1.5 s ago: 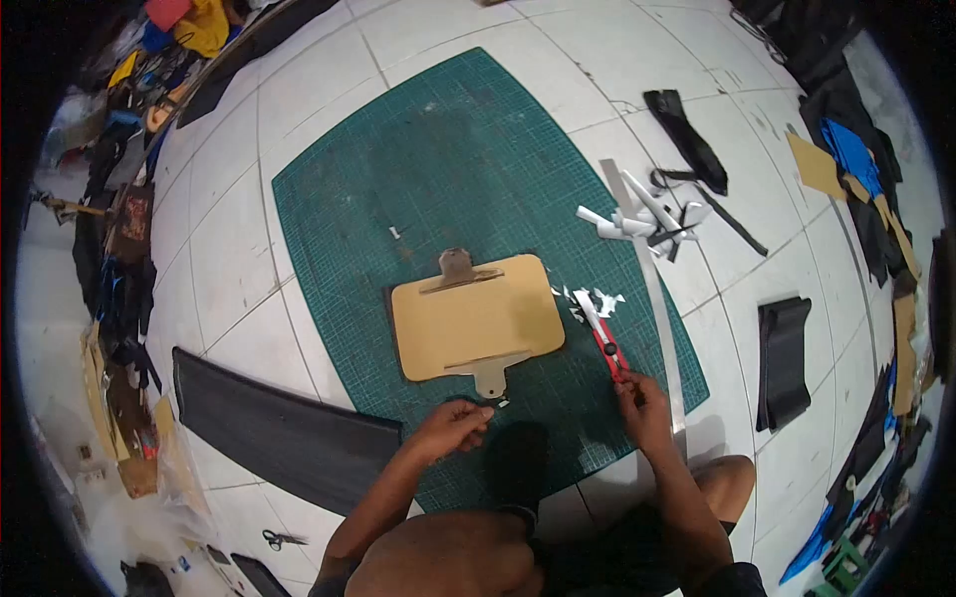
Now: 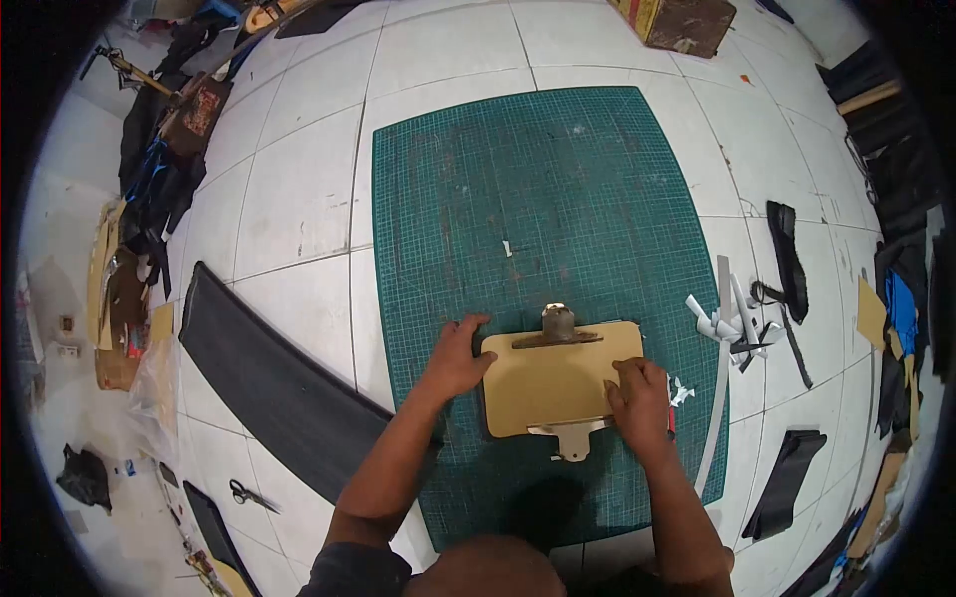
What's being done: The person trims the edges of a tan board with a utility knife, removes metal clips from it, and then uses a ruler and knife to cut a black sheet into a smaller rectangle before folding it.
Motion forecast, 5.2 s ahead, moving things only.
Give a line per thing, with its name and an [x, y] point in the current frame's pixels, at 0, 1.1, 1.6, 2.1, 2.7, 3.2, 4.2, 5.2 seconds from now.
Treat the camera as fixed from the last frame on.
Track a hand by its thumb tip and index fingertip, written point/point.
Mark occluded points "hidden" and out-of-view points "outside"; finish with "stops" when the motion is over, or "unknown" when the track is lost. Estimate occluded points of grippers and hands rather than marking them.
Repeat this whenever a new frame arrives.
tan board on black sheets: [562, 379] [566, 404] [562, 384] [564, 382] [551, 380] stops
metal bulldog clip: [557, 327] [524, 364] [503, 375] [501, 376] [499, 374] [499, 374] [499, 376] [399, 341]
metal bulldog clip: [572, 437] [585, 440] [589, 385] [589, 385] [600, 389] [649, 442] stops
left hand: [491, 354]/[485, 325] [499, 420]/[487, 394] [503, 435]/[494, 418] [519, 433]/[493, 414] [520, 436]/[489, 407] [520, 436]/[489, 408] [487, 371]/[478, 375] [517, 394]/[501, 377]
right hand: [615, 390]/[620, 365] [535, 483]/[562, 459] [574, 480]/[608, 453] [584, 480]/[605, 451] [625, 390]/[625, 391] [650, 448]/[670, 435] [571, 431]/[580, 409] [568, 431]/[581, 410]

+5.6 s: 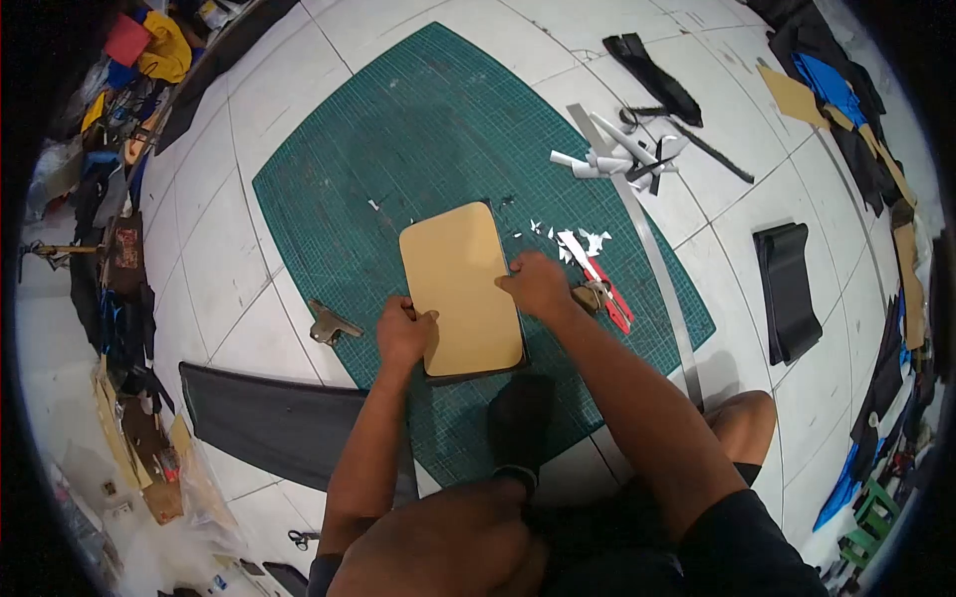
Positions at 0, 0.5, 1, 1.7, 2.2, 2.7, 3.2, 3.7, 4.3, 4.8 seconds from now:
left hand: [432, 315]/[412, 307] [433, 315]/[410, 306] [432, 315]/[412, 306] [431, 316]/[409, 277] [426, 315]/[407, 280] [424, 317]/[409, 282] [436, 310]/[418, 279] [429, 290]/[410, 276] [415, 281]/[404, 277] [416, 280]/[404, 279]
right hand: [498, 284]/[517, 272] [507, 282]/[518, 279] [507, 277]/[513, 273] [507, 286]/[496, 251] [468, 280]/[437, 248] [435, 273]/[403, 235] [440, 271]/[407, 235] [439, 273]/[409, 235] [464, 265]/[476, 221] [465, 261]/[476, 221]

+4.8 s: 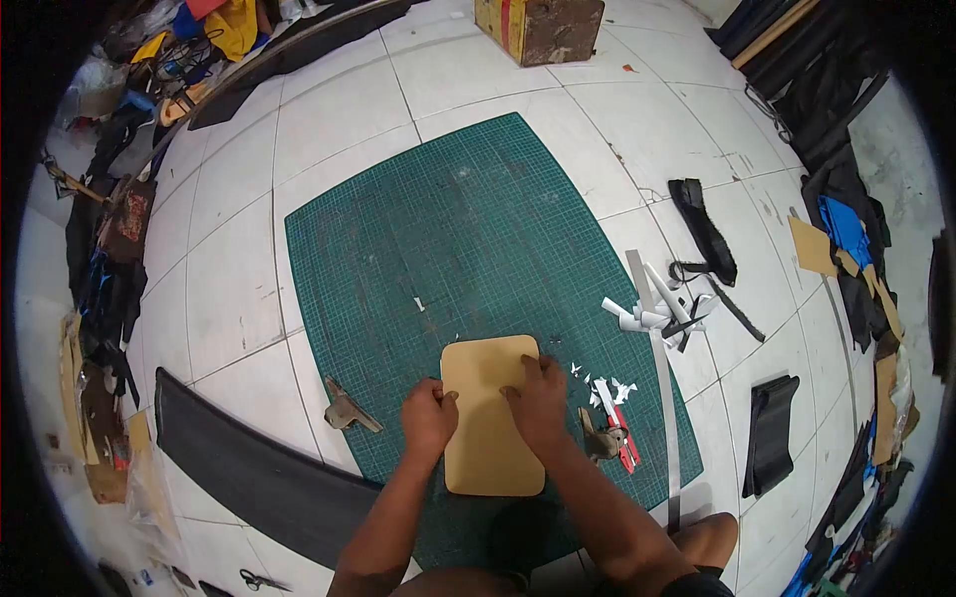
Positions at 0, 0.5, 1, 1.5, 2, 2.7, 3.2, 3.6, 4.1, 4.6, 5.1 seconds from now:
metal bulldog clip: [599, 440] [599, 440] [599, 440] [599, 440] [599, 440] [602, 437] [581, 474] [568, 490] [551, 476] [543, 417] [537, 415]
left hand: [452, 396]/[441, 393] [453, 396]/[440, 378] [457, 369]/[460, 340] [458, 362]/[460, 328] [536, 444]/[520, 400] [553, 466]/[521, 412] [551, 467]/[523, 418] [544, 475]/[520, 414] [529, 476]/[525, 417] [533, 473]/[517, 398] [537, 475]/[523, 397]
right hand: [507, 391]/[527, 357] [507, 394]/[524, 359] [509, 395]/[525, 358] [512, 393]/[526, 357] [525, 391]/[534, 362] [617, 453]/[630, 438] [605, 467]/[606, 464] [599, 481]/[598, 482] [581, 467]/[580, 465] [572, 412]/[570, 413] [560, 417]/[563, 416]

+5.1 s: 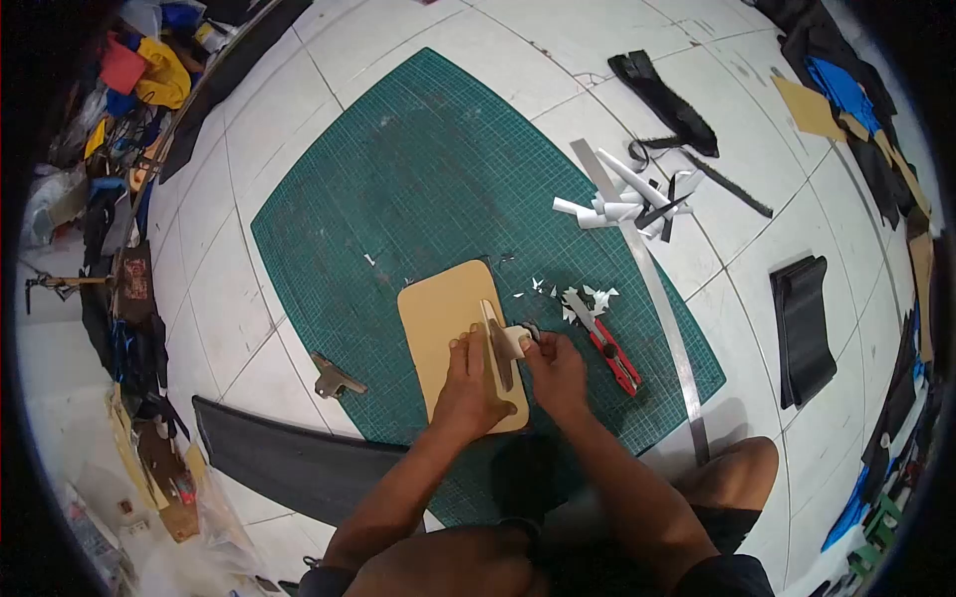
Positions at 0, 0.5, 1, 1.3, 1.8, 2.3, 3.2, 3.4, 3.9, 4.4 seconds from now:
metal bulldog clip: [333, 379] [333, 379] [335, 388] [368, 402] [391, 412] [417, 419] [418, 438] [413, 441] [429, 437] [421, 393]
left hand: [514, 411]/[475, 327] [396, 375]/[362, 350] [323, 391]/[330, 395] [357, 410]/[352, 396] [374, 415]/[378, 414] [395, 421]/[398, 419] [394, 433]/[397, 430] [391, 437]/[394, 433] [403, 435]/[410, 431] [395, 391]/[402, 391]
right hand: [524, 342]/[536, 339] [546, 403]/[559, 370] [605, 417]/[612, 391] [609, 422]/[616, 397] [610, 418]/[616, 395] [605, 415]/[607, 395] [604, 416]/[607, 406] [608, 413]/[611, 404] [601, 415]/[605, 408] [605, 412]/[608, 412]

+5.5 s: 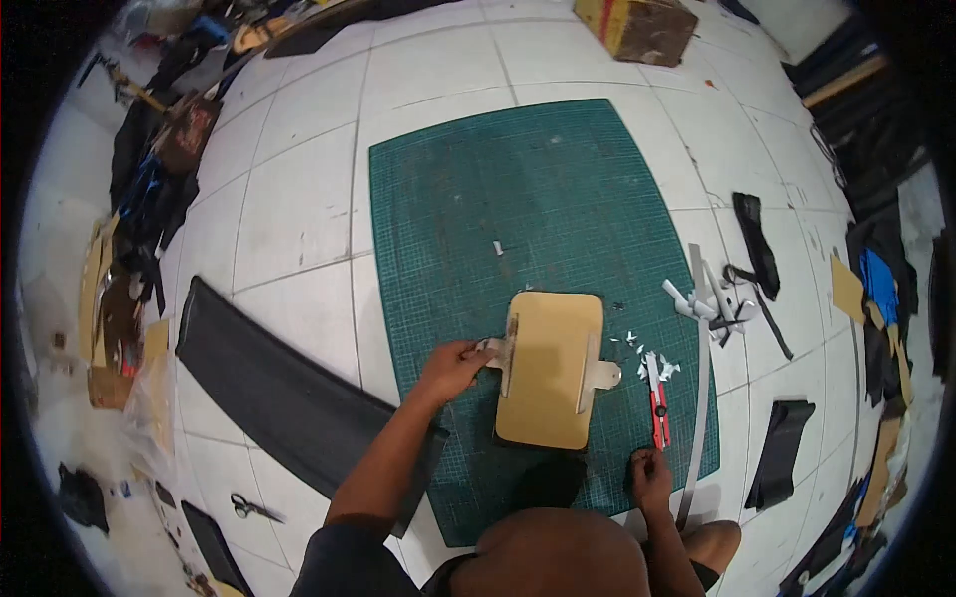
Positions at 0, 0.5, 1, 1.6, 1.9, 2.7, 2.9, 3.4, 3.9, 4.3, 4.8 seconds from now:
tan board on black sheets: [550, 370] [541, 352] [530, 379] [549, 386] stops
metal bulldog clip: [500, 354] [498, 324] [513, 337] stops
metal bulldog clip: [596, 373] [583, 370] [566, 409] [575, 411] stops
red utility knife: [659, 404] [656, 405] [659, 411] [700, 460] [701, 465] [594, 474] [594, 477] [594, 478] [595, 476] [615, 403] [606, 377]
long steel ruler: [704, 382] [704, 382] [704, 382] [702, 382] [720, 369] [624, 385] [624, 387] [622, 387] [618, 385] [606, 386] hidden
left hand: [489, 357]/[482, 358] [481, 313]/[487, 303] [498, 319]/[504, 309] [611, 368]/[607, 334] [612, 368]/[607, 334] [606, 374]/[614, 335] [611, 379]/[613, 333] [607, 375]/[609, 328] [607, 374]/[608, 328] [608, 371]/[612, 313] unknown
right hand: [636, 458]/[637, 457] [663, 437]/[687, 424] [663, 433]/[680, 425] [690, 478]/[712, 472] [704, 474]/[716, 471] [610, 502]/[626, 491] [605, 507]/[620, 496] [604, 506]/[620, 496] [604, 501]/[619, 494] [625, 441]/[635, 428] [619, 407]/[629, 400]

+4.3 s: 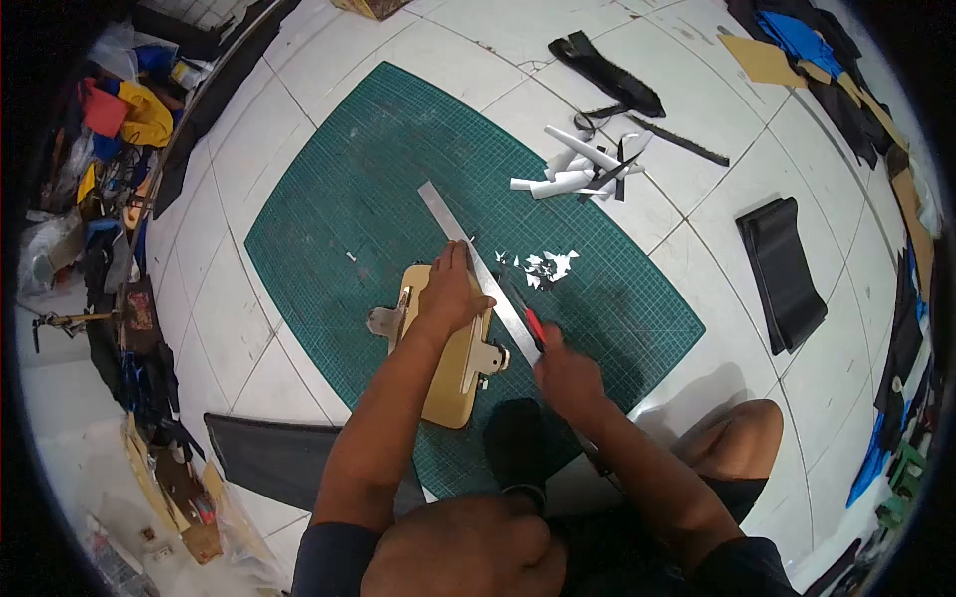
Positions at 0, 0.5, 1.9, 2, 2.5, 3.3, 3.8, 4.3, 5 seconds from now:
tan board on black sheets: [445, 349] [445, 349] [445, 349] [445, 349] [445, 349] [445, 349] [445, 349] [445, 349] [408, 337]
metal bulldog clip: [388, 321] [388, 321] [388, 321] [388, 321] [388, 321] [388, 321] [388, 321] [388, 321] [374, 295]
metal bulldog clip: [484, 357] [484, 357] [484, 357] [484, 357] [484, 357] [484, 357] [484, 357] [484, 357] [435, 367]
red utility knife: [533, 324] [509, 302] [525, 326] [531, 327] [517, 308] [519, 308] [524, 322] [537, 325] [502, 307]
long steel ruler: [508, 315] hidden [505, 311] [509, 316] [509, 317] [513, 322] [512, 321] [517, 311] [641, 261]
right hand: [543, 363]/[551, 344] [520, 332]/[527, 319] [539, 352]/[543, 342] [545, 354]/[550, 341] [530, 338]/[536, 326] [530, 339]/[539, 326] [534, 346]/[543, 336] [539, 351]/[556, 337] [497, 331]/[498, 309]

